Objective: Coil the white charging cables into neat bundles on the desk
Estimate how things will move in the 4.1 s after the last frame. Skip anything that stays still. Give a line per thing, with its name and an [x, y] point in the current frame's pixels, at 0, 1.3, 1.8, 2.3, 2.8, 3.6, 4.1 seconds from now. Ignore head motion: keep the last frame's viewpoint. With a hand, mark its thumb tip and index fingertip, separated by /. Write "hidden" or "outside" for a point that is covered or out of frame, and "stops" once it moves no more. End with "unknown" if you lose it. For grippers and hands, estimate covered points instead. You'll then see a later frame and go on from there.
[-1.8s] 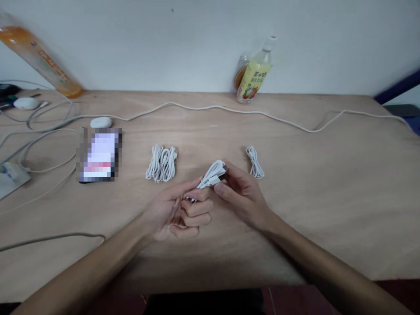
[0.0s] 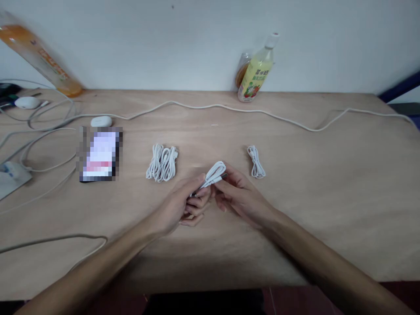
left hand: [213, 174]/[197, 200] [214, 182]/[216, 168] [216, 178]/[215, 173] [215, 178]/[213, 172] [214, 177]/[213, 173] [206, 172]/[215, 167] [211, 181]/[213, 175]
right hand: [210, 179]/[210, 180] [208, 177]/[216, 182] [212, 170]/[214, 182] [209, 176]/[213, 181] [210, 177]/[211, 182] [212, 173]/[214, 179] [209, 176]/[212, 180]

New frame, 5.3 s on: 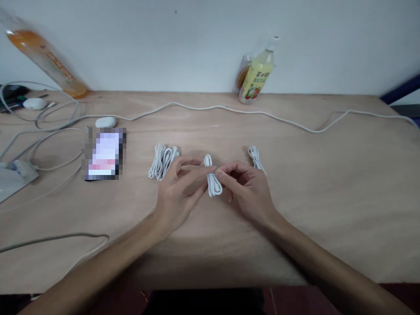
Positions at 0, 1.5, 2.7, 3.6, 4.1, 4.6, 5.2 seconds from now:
white coiled charging cable: [212, 176] [208, 174] [208, 171] [211, 175] [216, 181] [220, 189] [213, 178]
left hand: [205, 179]/[216, 169] [213, 177]/[211, 177] [213, 178]/[210, 174] [215, 183]/[214, 179] [213, 187]/[222, 182] [210, 191]/[223, 182] [213, 184]/[211, 177]
right hand: [214, 170]/[215, 178] [215, 172]/[214, 176] [216, 169]/[214, 178] [216, 170]/[219, 182] [213, 172]/[224, 187] [212, 175]/[226, 189] [217, 170]/[219, 184]

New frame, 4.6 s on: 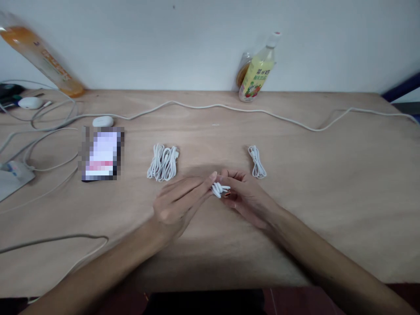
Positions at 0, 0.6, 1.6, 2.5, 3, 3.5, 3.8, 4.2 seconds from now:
white coiled charging cable: [219, 189] [212, 178] [216, 197] [212, 195] [211, 189] [208, 179] [208, 175] [207, 174]
left hand: [210, 192]/[223, 182] [212, 184]/[210, 177] [207, 192]/[216, 191] [206, 193]/[217, 189] [204, 184]/[215, 181] [212, 185]/[212, 177] [215, 183]/[208, 171] [215, 183]/[207, 169]
right hand: [212, 175]/[226, 189] [217, 170]/[219, 184] [216, 174]/[219, 186] [211, 177]/[213, 179] [213, 176]/[207, 178] [212, 176]/[211, 177] stops

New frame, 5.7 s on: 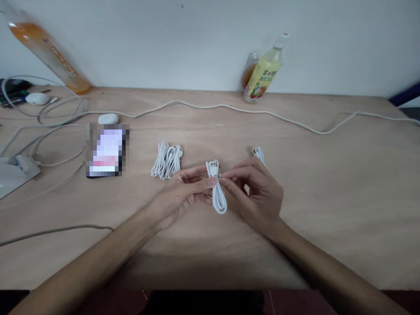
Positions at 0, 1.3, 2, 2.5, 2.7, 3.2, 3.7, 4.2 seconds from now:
white coiled charging cable: [216, 185] [217, 179] [215, 176] stops
left hand: [222, 181]/[222, 172] [223, 185]/[224, 167] [214, 180]/[221, 177] [216, 179]/[219, 177] [216, 178]/[218, 178] [217, 176]/[221, 178] [216, 175]/[219, 182] [216, 174]/[220, 181]

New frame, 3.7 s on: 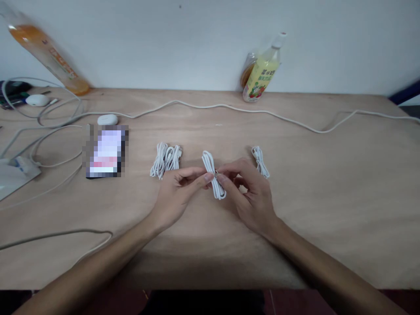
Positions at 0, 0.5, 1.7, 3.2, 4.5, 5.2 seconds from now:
left hand: [215, 175]/[218, 182] [215, 174]/[219, 181] [218, 174]/[219, 183] [214, 170]/[223, 173] [218, 171]/[222, 177] [218, 172]/[218, 170]

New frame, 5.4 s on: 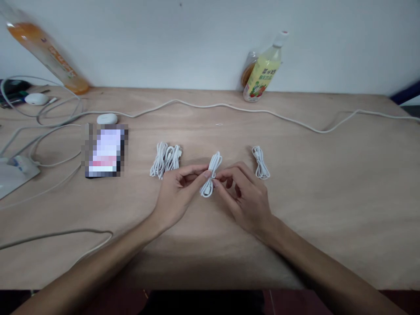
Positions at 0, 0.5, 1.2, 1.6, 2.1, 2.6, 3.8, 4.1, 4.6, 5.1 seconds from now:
white coiled charging cable: [211, 174] [211, 176] [214, 180] [215, 180] [214, 178] [215, 178] [211, 173] [211, 173] [211, 173] [217, 181]
left hand: [217, 173]/[217, 170] [218, 172]/[218, 170] [223, 177]/[226, 180] [222, 176]/[224, 178] [219, 175]/[223, 172] [219, 175]/[220, 170] [213, 168]/[221, 169] [216, 169]/[222, 169] [215, 169]/[220, 171] [222, 177]/[222, 172]
right hand: [216, 179]/[213, 183] [216, 177]/[212, 183] [220, 180]/[213, 179] [219, 181]/[216, 179] [218, 180]/[217, 181] [220, 178]/[218, 181] [225, 179]/[218, 178] [227, 176]/[222, 175] [227, 174]/[224, 171] [230, 164]/[219, 167]

